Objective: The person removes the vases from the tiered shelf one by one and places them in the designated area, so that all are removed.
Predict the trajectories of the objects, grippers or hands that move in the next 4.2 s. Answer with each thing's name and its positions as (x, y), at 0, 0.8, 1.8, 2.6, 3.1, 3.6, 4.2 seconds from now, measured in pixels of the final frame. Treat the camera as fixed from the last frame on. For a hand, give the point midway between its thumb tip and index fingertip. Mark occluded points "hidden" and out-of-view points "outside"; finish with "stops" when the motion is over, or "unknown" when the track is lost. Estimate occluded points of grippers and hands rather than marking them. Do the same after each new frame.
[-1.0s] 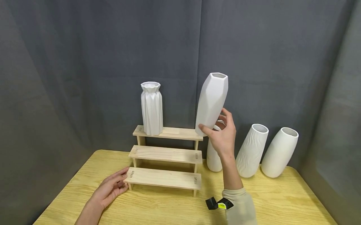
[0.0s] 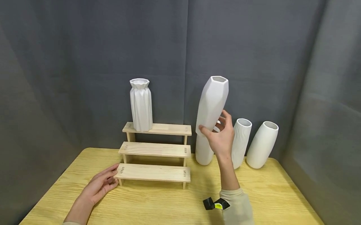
white faceted vase: (212, 106) (221, 116) (254, 125) (268, 144) (262, 153) (258, 155) (258, 155)
right hand: (209, 118) (220, 126) (248, 134) (259, 151) (255, 158) stops

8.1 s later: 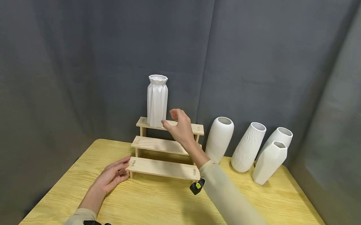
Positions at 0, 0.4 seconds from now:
right hand: (168, 116) (162, 110)

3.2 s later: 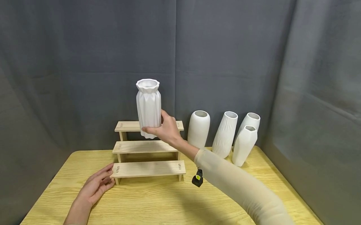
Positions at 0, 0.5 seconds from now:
white pleated vase with ruffled rim: (149, 109) (162, 117)
right hand: (151, 120) (162, 129)

